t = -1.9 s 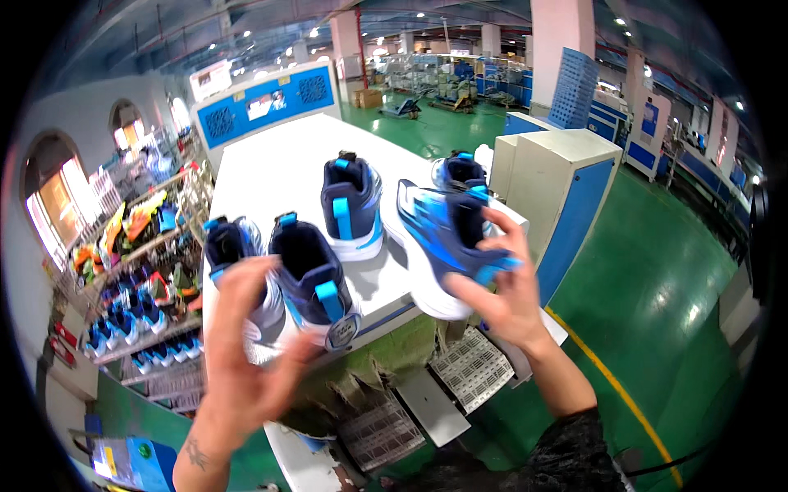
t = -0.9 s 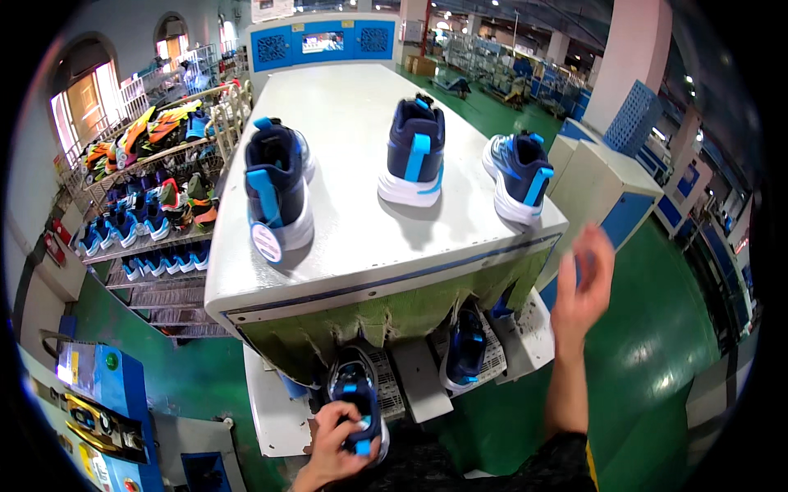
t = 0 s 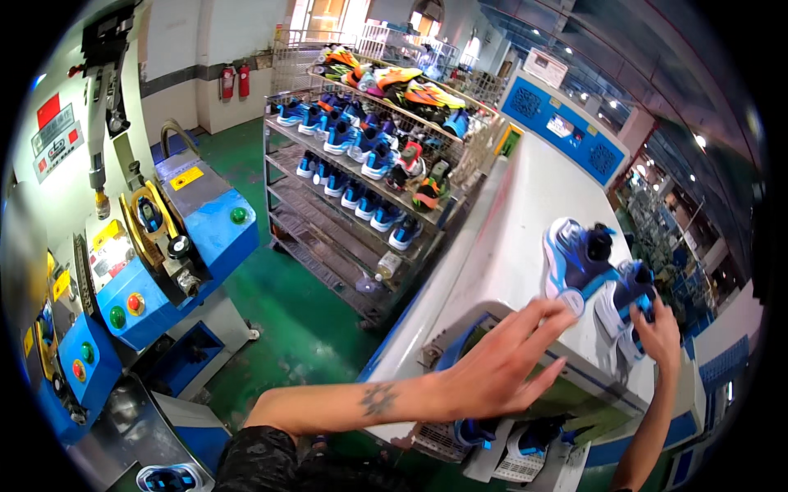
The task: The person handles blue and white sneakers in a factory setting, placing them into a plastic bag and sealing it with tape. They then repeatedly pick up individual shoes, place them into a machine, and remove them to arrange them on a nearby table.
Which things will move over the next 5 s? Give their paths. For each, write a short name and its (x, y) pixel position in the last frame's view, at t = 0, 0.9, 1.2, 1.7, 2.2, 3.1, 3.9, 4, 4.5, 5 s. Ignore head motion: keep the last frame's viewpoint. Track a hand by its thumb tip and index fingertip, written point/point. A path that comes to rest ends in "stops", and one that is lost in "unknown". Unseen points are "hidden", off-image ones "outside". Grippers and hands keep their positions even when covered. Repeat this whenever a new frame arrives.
blue and white sneaker with round tag: (579, 261) (473, 336) (279, 334) (274, 342) (299, 264) (329, 236) stops
blue and white sneaker: (624, 295) (650, 293) (405, 213) (311, 277) (338, 247) (347, 255) (327, 250) (329, 244) (343, 209) (343, 177)
blue and white sneaker: (638, 335) (684, 310) (532, 312) (334, 288) (358, 254) hidden hidden hidden hidden hidden
blue and white sneaker with round tag: (366, 144) (366, 144) (366, 144) (366, 144) (366, 144) (366, 144) (366, 144) (366, 144) (352, 128) (296, 136)
left hand: (557, 368)/(577, 315) (451, 407)/(435, 382) (283, 378)/(273, 374) (276, 353)/(273, 354) (308, 271)/(299, 269) (333, 240)/(329, 225) (329, 168)/(323, 155) (345, 148)/(345, 128) (357, 116)/(351, 117) (281, 130)/(272, 119)
right hand: (636, 312)/(648, 297) (674, 329)/(676, 317) (494, 245)/(479, 229) (305, 284)/(327, 291) (331, 264)/(340, 261) (347, 265)/(351, 257) (326, 259)/(332, 259) (329, 252)/(335, 253) (350, 216)/(355, 218) (346, 187)/(360, 192)

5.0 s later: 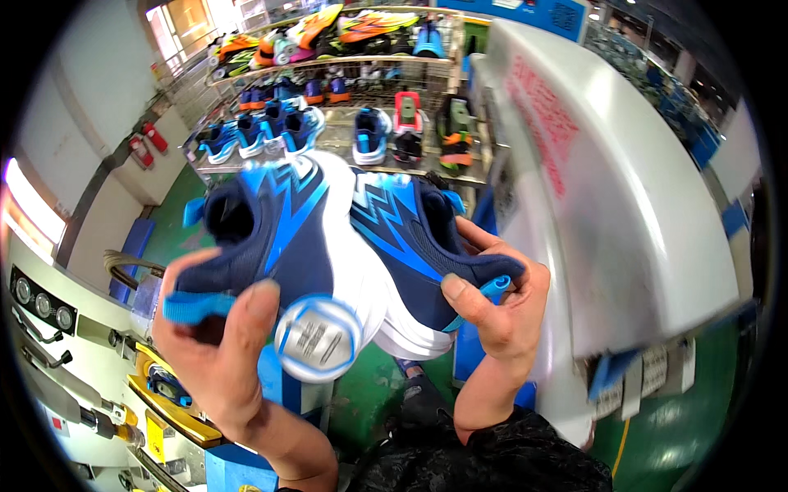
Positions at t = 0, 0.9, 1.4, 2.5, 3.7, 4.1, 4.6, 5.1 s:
blue and white sneaker: (421, 258) (662, 458) (664, 353) hidden hidden hidden hidden hidden
blue and white sneaker with round tag: (289, 258) (575, 473) (598, 393) hidden hidden hidden hidden hidden
left hand: (254, 285)/(210, 253) outside (605, 436)/(618, 419) outside unknown

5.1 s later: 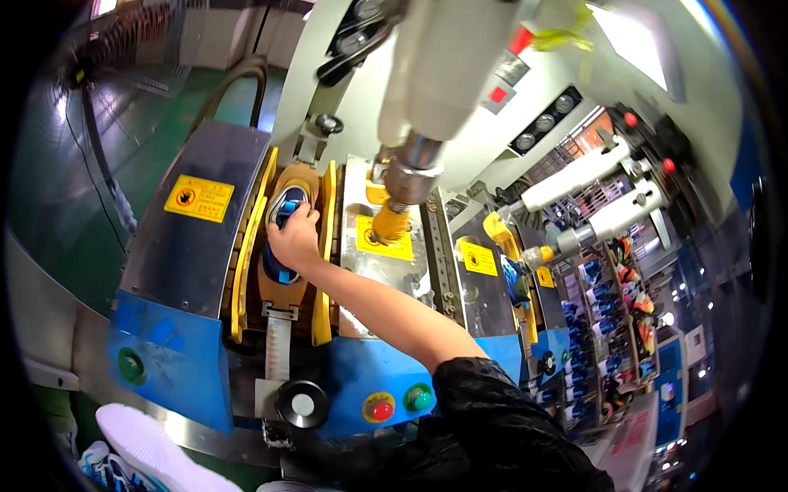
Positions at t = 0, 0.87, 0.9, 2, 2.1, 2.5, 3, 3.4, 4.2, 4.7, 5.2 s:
blue and white sneaker: (286, 234) (336, 276) (336, 276) (336, 276) hidden hidden hidden hidden hidden hidden hidden
blue and white sneaker: (154, 455) outside outside outside hidden hidden hidden hidden hidden hidden hidden
blue and white sneaker: outside outside outside outside outside (562, 491) (594, 392) (613, 351) (594, 346) stops
blue and white sneaker: hidden hidden hidden hidden hidden (606, 310) (606, 310) (606, 310) (600, 305) (596, 336) (589, 368)
left hand: (146, 480)/(146, 449) outside outside outside outside (536, 491)/(534, 455) (559, 464)/(560, 450) (565, 440)/(563, 431) (595, 385)/(590, 381) (603, 325)/(594, 326) (607, 342)/(598, 346)
right hand: (278, 225)/(305, 206) outside outside outside outside outside/(587, 491) (602, 415)/(602, 418) (618, 352)/(624, 360) (603, 298)/(605, 301) (624, 373)/(625, 356) (623, 342)/(619, 337)

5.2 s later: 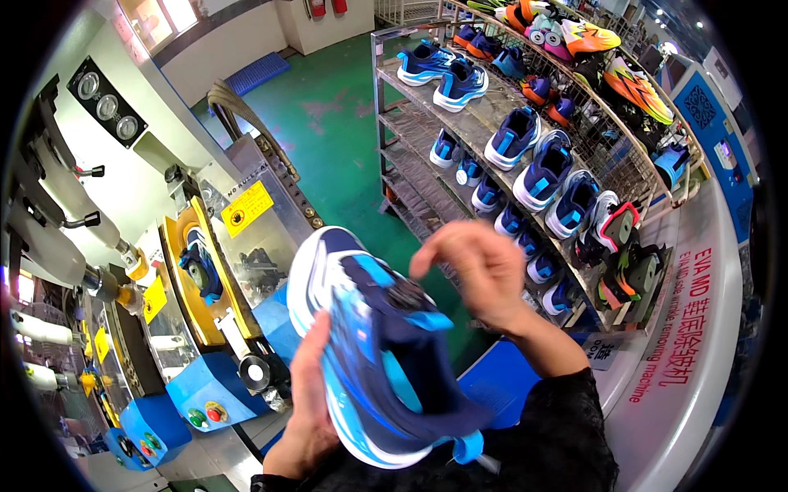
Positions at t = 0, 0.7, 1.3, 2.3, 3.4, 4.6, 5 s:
blue and white sneaker: (543, 170) (543, 170) (546, 164) outside outside hidden hidden
blue and white sneaker: (376, 351) (357, 336) (293, 347) outside outside hidden hidden
left hand: (326, 314)/(363, 300) (312, 304)/(342, 292) (258, 361)/(274, 346) outside outside outside outside
right hand: (431, 264)/(419, 247) (475, 227)/(466, 195) (525, 172)/(551, 172) outside outside outside outside

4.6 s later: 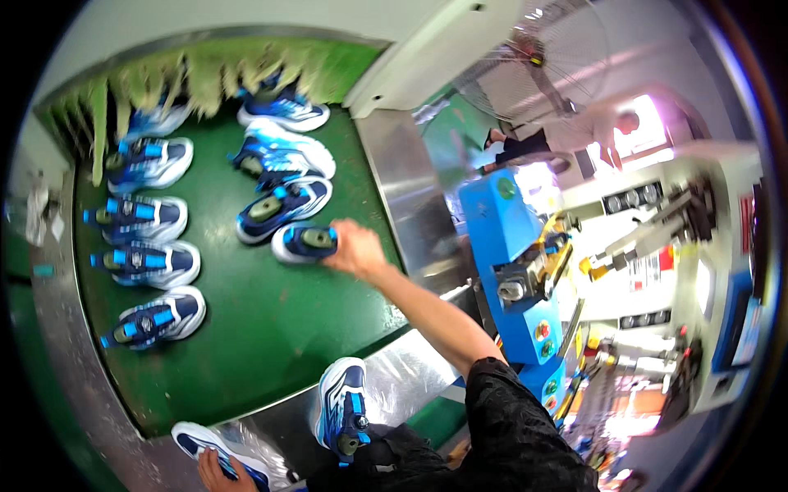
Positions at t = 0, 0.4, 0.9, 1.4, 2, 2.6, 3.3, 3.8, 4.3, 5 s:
blue and white sneaker: hidden (557, 245) (557, 245) (546, 240) (479, 207) (494, 253) (488, 424) (316, 430) (256, 436) (280, 486)
blue and white sneaker: (343, 406) (343, 406) (343, 406) (343, 406) (343, 406) (343, 406) (343, 406) (343, 406) (290, 416) (314, 475)
blue and white sneaker: (308, 242) (383, 463) (546, 398) (574, 343) (540, 245) (562, 242) (569, 259) hidden hidden hidden
blue and white sneaker: (158, 317) (158, 317) (158, 317) (158, 317) (158, 317) (158, 317) (158, 317) (158, 317) (158, 317) (274, 427)
left hand: (226, 458)/(204, 450) (277, 452)/(290, 413) (525, 378)/(516, 355) (543, 242)/(538, 223) (452, 203)/(438, 195) (458, 251)/(443, 243) (428, 459)/(409, 440) (290, 434)/(264, 420) (289, 459)/(247, 454) (181, 458)/(181, 430)
right hand: (330, 260)/(336, 233) (405, 460)/(414, 439) (537, 410)/(530, 388) (566, 377)/(562, 361) (549, 232)/(549, 239) (545, 242)/(548, 246) (468, 417)/(466, 405) (360, 425)/(371, 390) (311, 442)/(298, 395) (298, 440)/(272, 395)

